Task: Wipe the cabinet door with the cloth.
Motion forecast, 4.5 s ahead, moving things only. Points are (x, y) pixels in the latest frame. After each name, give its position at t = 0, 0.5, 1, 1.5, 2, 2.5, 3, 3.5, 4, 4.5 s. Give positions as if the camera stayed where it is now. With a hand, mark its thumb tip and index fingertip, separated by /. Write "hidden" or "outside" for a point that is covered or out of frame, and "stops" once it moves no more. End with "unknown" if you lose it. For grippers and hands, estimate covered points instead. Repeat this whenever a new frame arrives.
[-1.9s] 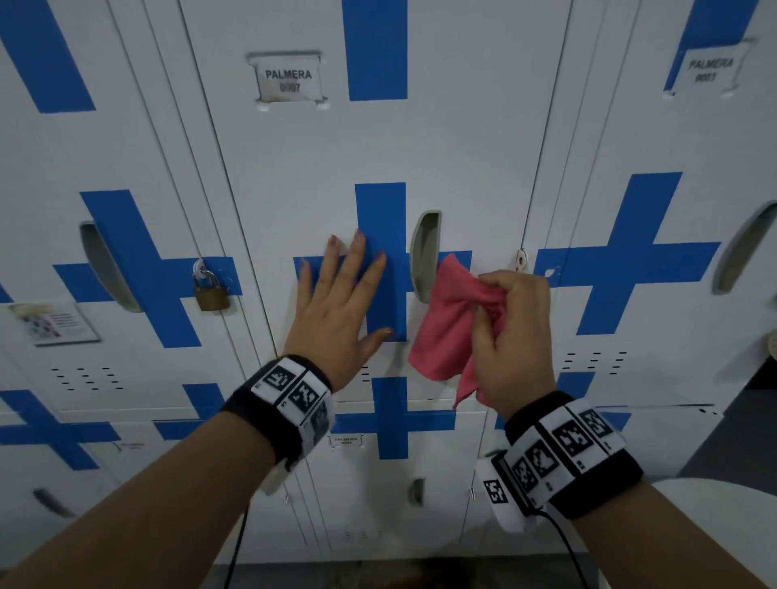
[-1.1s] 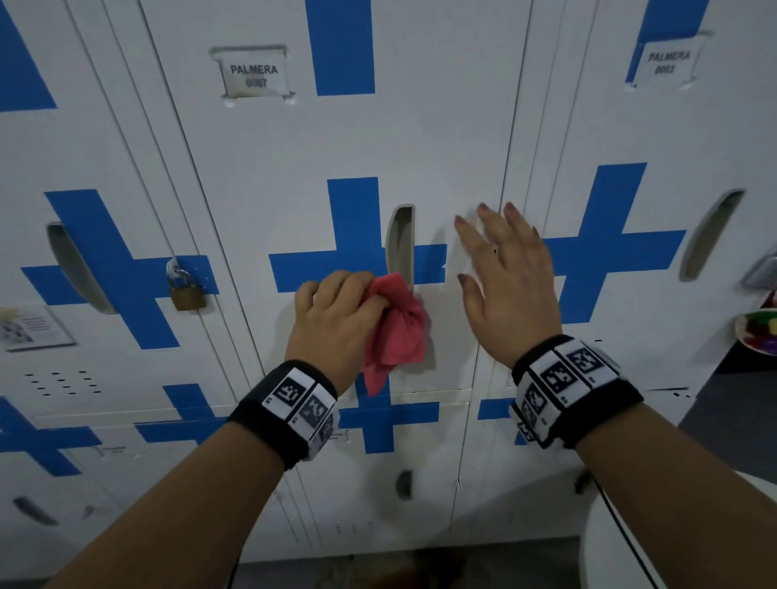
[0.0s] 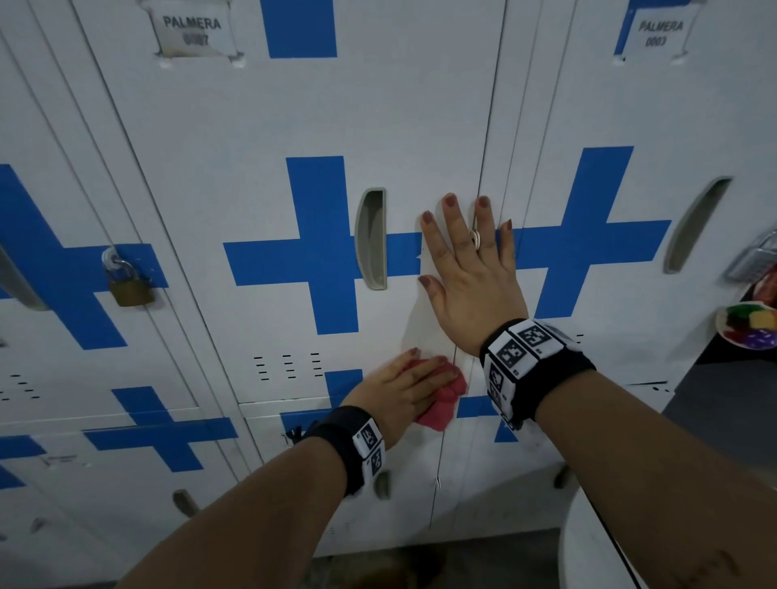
pink cloth: (439, 393) (389, 411) (378, 393) (423, 358) (423, 395) (377, 413) (345, 350) (322, 326) (310, 322) (332, 365)
left hand: (406, 413)/(444, 384) (360, 422)/(396, 395) (349, 377)/(361, 360) (397, 368)/(413, 323) (385, 394)/(426, 360) (328, 404)/(378, 375) (324, 329)/(328, 315) (349, 335)/(319, 281) (345, 350)/(325, 289) (309, 407)/(373, 348)

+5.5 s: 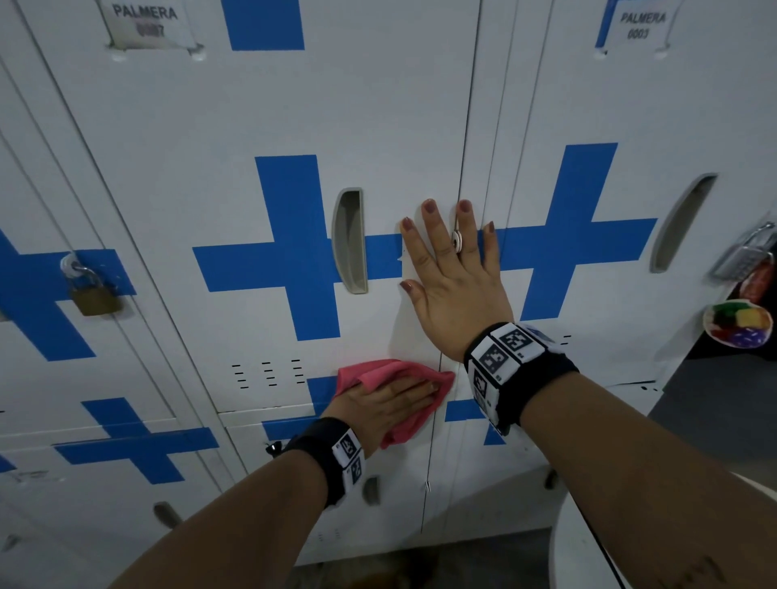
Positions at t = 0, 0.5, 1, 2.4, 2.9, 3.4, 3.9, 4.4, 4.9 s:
pink cloth: (395, 396) (388, 393) (336, 396) (302, 388) (247, 325) (241, 203) (278, 298) (318, 366) (310, 404)
left hand: (374, 430)/(430, 390) (360, 419)/(421, 390) (301, 420)/(370, 393) (275, 420)/(341, 387) (248, 356)/(248, 305) (285, 246)/(263, 158) (294, 342)/(328, 277) (298, 400)/(360, 364) (260, 472)/(307, 433)

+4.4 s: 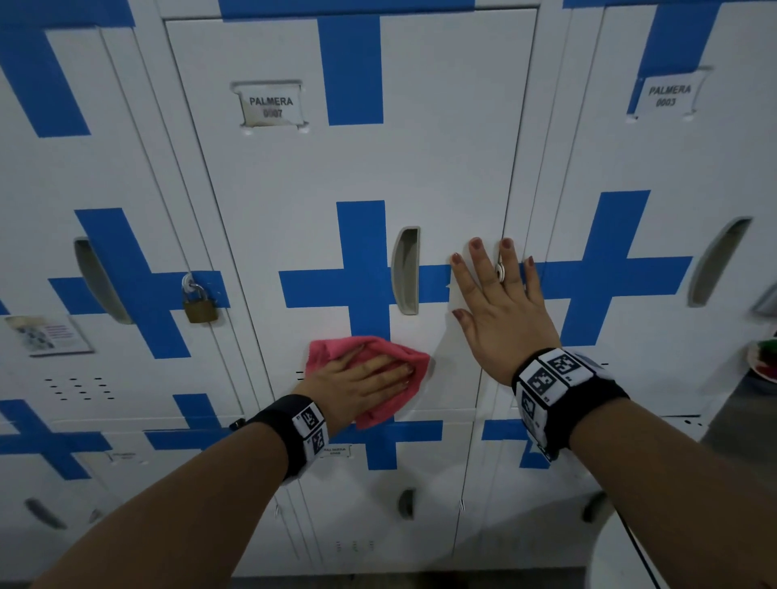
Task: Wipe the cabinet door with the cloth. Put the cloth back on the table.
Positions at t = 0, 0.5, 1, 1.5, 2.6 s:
pink cloth: (369, 378) (359, 412) (359, 432) (374, 367) outside
left hand: (349, 407)/(406, 377) (314, 469)/(355, 438) (372, 444)/(376, 435) (360, 337)/(366, 320) (634, 528)/(641, 522)
right hand: (460, 306)/(461, 253) (464, 308)/(463, 255) (466, 309)/(462, 254) (429, 330)/(446, 258) outside/(735, 548)

